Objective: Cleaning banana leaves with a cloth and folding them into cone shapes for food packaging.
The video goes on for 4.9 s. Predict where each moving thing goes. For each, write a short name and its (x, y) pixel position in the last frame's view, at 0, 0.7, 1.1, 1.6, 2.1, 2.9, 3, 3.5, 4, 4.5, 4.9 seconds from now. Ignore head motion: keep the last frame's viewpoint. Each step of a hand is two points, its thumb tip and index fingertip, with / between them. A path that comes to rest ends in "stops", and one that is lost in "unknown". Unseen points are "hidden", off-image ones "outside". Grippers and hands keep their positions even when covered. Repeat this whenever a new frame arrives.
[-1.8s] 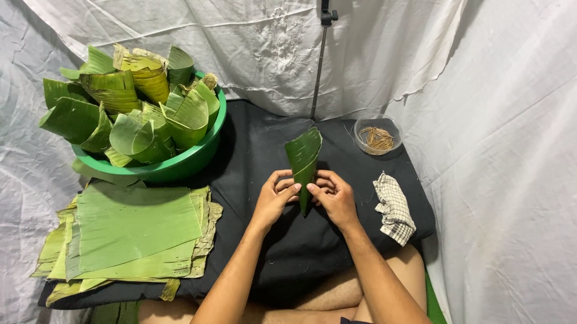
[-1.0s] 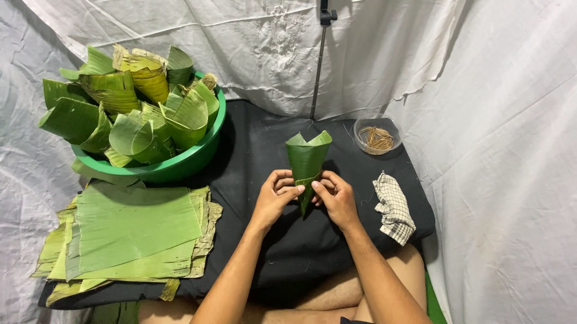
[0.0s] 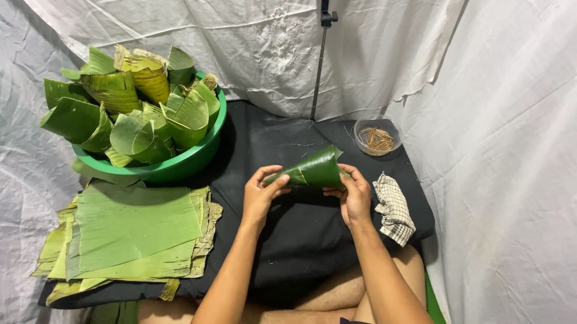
left hand: (288, 177)/(280, 167) (267, 169)/(267, 164) (259, 167)/(260, 168) (258, 165)/(263, 168) (262, 166)/(265, 166) (267, 167)/(265, 173) (275, 170)/(266, 166) (277, 171)/(272, 162) (274, 172)/(273, 169) (278, 172)/(275, 162) (276, 170)/(274, 164)
right hand: (342, 174)/(337, 166) (337, 177)/(334, 169) (346, 171)/(333, 165) (327, 180)/(326, 176) (328, 179)/(326, 178) (322, 183)/(325, 173) (321, 184)/(326, 173) (319, 189)/(323, 182) (314, 188)/(321, 178) (326, 182)/(326, 179) (319, 185)/(320, 181)

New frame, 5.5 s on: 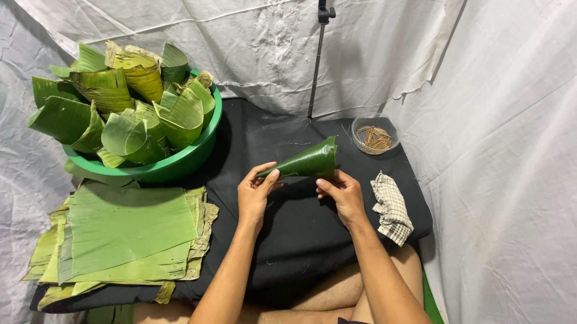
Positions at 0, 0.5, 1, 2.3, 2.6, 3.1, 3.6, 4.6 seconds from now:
green banana leaf cone: (308, 163) (308, 164) (301, 162) (290, 192) (293, 196) (298, 188) (312, 207) (285, 178)
left hand: (278, 174)/(273, 163) (289, 182)/(279, 165) (276, 172)/(274, 167) (280, 174)/(278, 169) (288, 177)/(284, 169) (298, 185)/(295, 177) (309, 201)/(310, 193) (273, 180)/(270, 171)
right hand: (318, 182)/(321, 177) (319, 181)/(322, 177) (318, 182)/(321, 172) (326, 174)/(311, 176) (305, 193)/(305, 186) (310, 187)/(309, 183) (324, 175)/(321, 180) (330, 174)/(325, 170)

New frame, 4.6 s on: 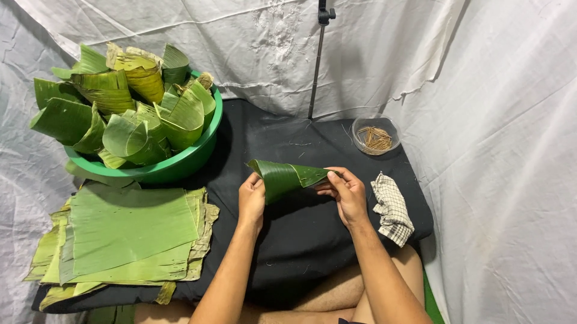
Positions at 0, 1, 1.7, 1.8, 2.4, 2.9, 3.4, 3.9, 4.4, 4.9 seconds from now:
left hand: (273, 180)/(270, 171) (264, 182)/(267, 171) (263, 187)/(269, 172) (264, 186)/(270, 174) (277, 180)/(280, 173) (271, 181)/(275, 176) (276, 185)/(280, 176) (273, 182)/(273, 172) stops
right hand: (331, 174)/(325, 170) (339, 168)/(331, 175) (333, 171)/(328, 168) (334, 170)/(329, 168) (342, 167)/(336, 177) (337, 170)/(328, 168) (337, 170)/(329, 170) stops

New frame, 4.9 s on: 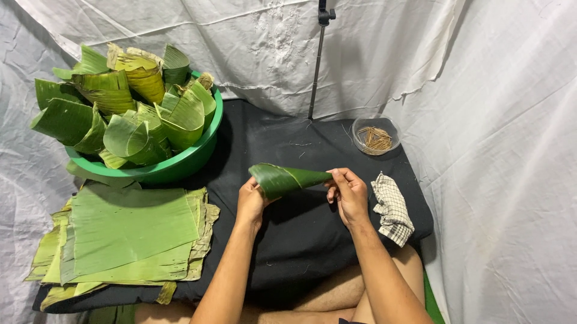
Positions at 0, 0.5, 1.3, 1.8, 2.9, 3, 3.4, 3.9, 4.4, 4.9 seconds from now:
green banana leaf cone: (284, 179) (290, 167) (275, 174) (279, 162) (295, 157) (295, 158) (295, 160) (307, 168) (315, 169) (314, 166)
left hand: (271, 183)/(270, 173) (262, 178)/(270, 167) (304, 191)/(287, 177) (296, 184)/(286, 171) (295, 182)/(290, 170) (296, 182)/(291, 171) (292, 183)/(290, 173) (304, 201)/(301, 184) (302, 203)/(303, 190) (279, 176)/(278, 169)
right hand: (335, 170)/(329, 173) (335, 170)/(331, 176) (316, 180)/(314, 179) (305, 191)/(302, 178) (306, 189)/(304, 183) (307, 188)/(305, 183) (307, 189)/(306, 184) (308, 187)/(311, 178) (322, 179)/(327, 173) (325, 177)/(330, 169)

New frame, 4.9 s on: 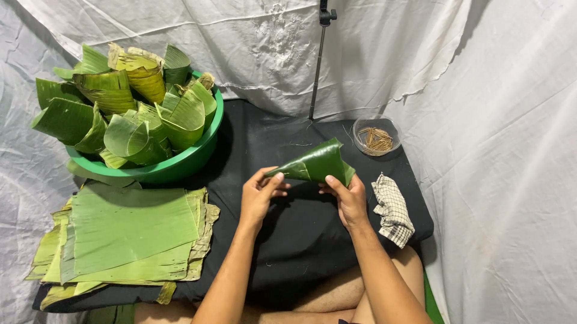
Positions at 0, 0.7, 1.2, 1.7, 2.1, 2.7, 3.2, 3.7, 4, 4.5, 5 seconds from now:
green banana leaf cone: (316, 166) (312, 165) (308, 175) (309, 214) (313, 196) (298, 178) (300, 172) (303, 174) (303, 174) (300, 167) (309, 186)
left hand: (280, 176)/(280, 168) (264, 169)/(267, 163) (258, 168)/(263, 164) (282, 174)/(288, 172) (300, 187)/(298, 180) (287, 178)/(287, 173) (296, 186)/(291, 168) (292, 187)/(294, 170) (292, 187)/(293, 172) (294, 181)/(289, 165) (307, 196)/(300, 175)
right hand: (327, 177)/(332, 169) (332, 173)/(329, 168) (349, 168)/(339, 155) (317, 186)/(305, 189) (323, 182)/(324, 176) (316, 187)/(317, 176) (315, 182)/(319, 172) (313, 185)/(315, 169) (312, 185)/(315, 169) (313, 184)/(316, 173) (318, 180)/(318, 172)

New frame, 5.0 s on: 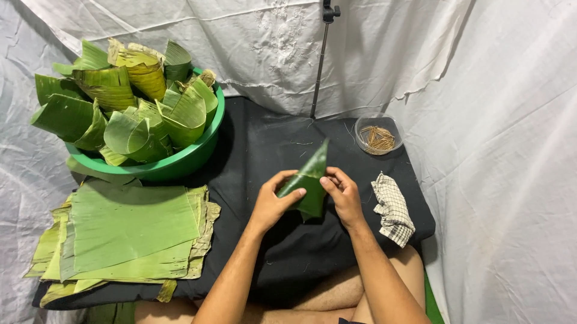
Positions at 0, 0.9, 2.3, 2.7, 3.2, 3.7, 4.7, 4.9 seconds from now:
green banana leaf cone: (308, 184) (316, 196) (300, 172) (297, 172) (255, 162) (109, 77) (44, 72) (50, 81)
left hand: (306, 195)/(300, 173) (309, 203)/(308, 183) (291, 182)/(283, 166) (293, 185)/(281, 168) (249, 186)/(239, 166) (105, 125)/(89, 96) (55, 102)/(22, 87) (55, 102)/(22, 86)
right hand: (317, 178)/(318, 170) (332, 170)/(328, 169) (314, 183)/(314, 177) (309, 181)/(310, 175) (265, 178)/(267, 167) (131, 110)/(133, 90) (67, 86)/(82, 82) (61, 79)/(81, 81)

